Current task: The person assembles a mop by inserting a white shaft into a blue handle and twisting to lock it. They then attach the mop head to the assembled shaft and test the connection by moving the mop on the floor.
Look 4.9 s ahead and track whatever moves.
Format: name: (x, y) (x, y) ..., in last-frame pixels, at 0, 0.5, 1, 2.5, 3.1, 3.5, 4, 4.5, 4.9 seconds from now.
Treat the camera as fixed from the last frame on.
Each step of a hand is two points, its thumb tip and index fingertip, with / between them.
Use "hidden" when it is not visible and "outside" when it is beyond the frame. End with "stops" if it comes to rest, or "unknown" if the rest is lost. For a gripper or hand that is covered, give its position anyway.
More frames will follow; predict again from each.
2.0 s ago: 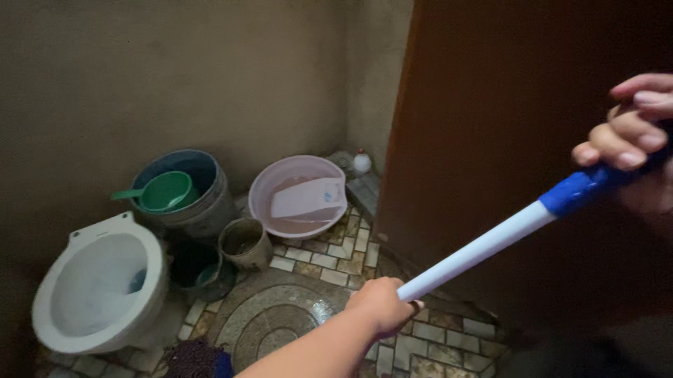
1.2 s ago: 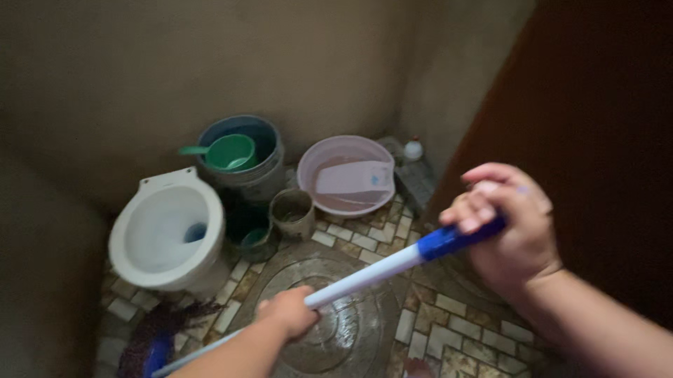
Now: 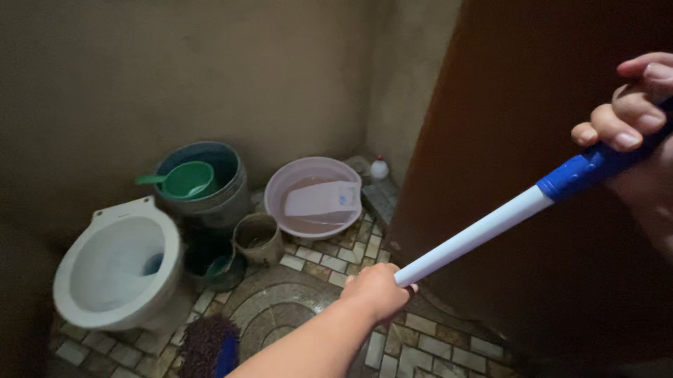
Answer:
mop with white shaft and blue grip: (421, 267) (285, 316) (259, 332) (222, 328) (386, 297) (288, 294) (185, 310) (335, 271) (330, 287)
left hand: (413, 290)/(407, 291) (288, 335)/(285, 329) (258, 349)/(250, 341) (230, 345)/(224, 338) (372, 317)/(365, 313) (280, 321)/(285, 312) (206, 326)/(195, 316) (330, 295)/(329, 286) (322, 311)/(323, 308)
right hand: (670, 93)/(640, 104) (439, 181)/(422, 176) (383, 220)/(368, 217) (329, 212)/(316, 209) (577, 136)/(564, 156) (435, 149)/(419, 149) (273, 196)/(265, 193) (472, 100)/(460, 115) (477, 139)/(464, 146)

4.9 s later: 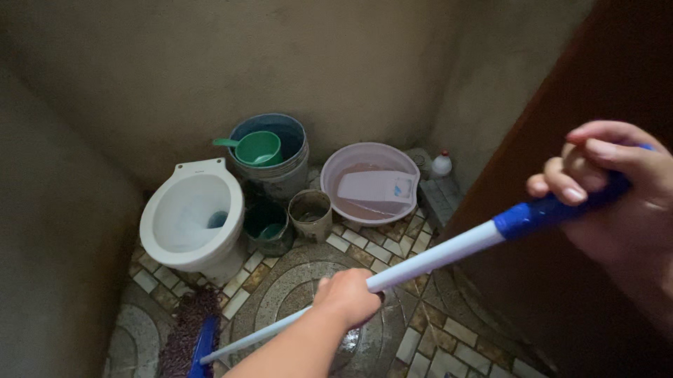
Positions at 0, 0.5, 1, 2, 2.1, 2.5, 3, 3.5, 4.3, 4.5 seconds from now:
mop with white shaft and blue grip: (393, 275) (268, 290) (346, 294) (330, 300) (286, 314) (317, 308) (469, 278) (389, 293) (362, 297) (442, 279)
left hand: (376, 296)/(376, 293) (266, 310)/(264, 304) (329, 312)/(329, 306) (318, 319)/(322, 312) (288, 327)/(286, 320) (310, 325)/(305, 319) (454, 299)/(442, 295) (380, 316)/(372, 309) (350, 313)/(347, 305) (423, 301)/(421, 295)
right hand: (600, 144)/(582, 150) (379, 188)/(371, 184) (505, 187)/(494, 183) (519, 171)/(479, 196) (441, 210)/(412, 220) (471, 205)/(449, 212) outside (629, 165)/(584, 187) (561, 171)/(527, 184) outside

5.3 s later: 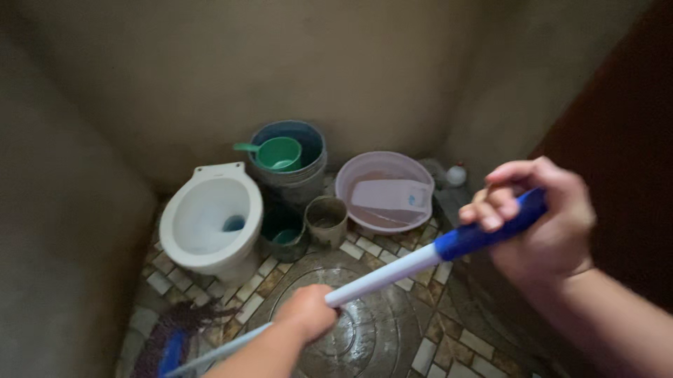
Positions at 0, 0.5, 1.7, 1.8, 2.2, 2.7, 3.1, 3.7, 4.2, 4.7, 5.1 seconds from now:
mop with white shaft and blue grip: (351, 291) (355, 294) (306, 305) (305, 306) (392, 286) (491, 289) (408, 295) (336, 305) (476, 282) (394, 277) (303, 250)
left hand: (334, 311)/(336, 305) (336, 314)/(334, 305) (298, 321)/(299, 317) (295, 322)/(293, 319) (372, 304)/(369, 298) (471, 313)/(462, 309) (389, 320)/(391, 311) (325, 324)/(320, 318) (448, 303)/(451, 299) (362, 304)/(363, 299) (296, 281)/(291, 281)
right hand: (543, 161)/(501, 179) (529, 177)/(503, 186) (458, 194)/(430, 204) (447, 201)/(425, 211) (603, 148)/(570, 166) outside outside/(632, 197) (502, 196)/(478, 206) outside (592, 154)/(549, 168) (410, 127)/(394, 138)

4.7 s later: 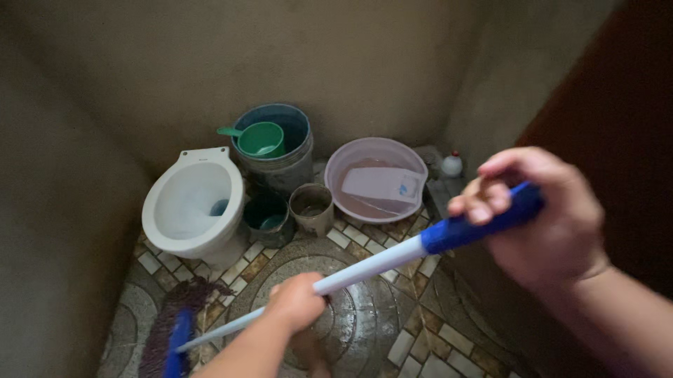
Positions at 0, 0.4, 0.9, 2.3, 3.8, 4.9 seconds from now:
mop with white shaft and blue grip: (342, 278) (255, 245) (272, 200) (263, 216) (292, 229) (365, 144)
left hand: (322, 299)/(327, 293) (261, 272)/(258, 271) (286, 225)/(281, 230) (269, 258)/(267, 257) (296, 272)/(290, 270) (362, 170)/(355, 177)
right hand: (539, 159)/(494, 173) (352, 121)/(336, 133) (371, 34)/(356, 54) (311, 30)/(299, 50) (342, 66)/(333, 80) outside

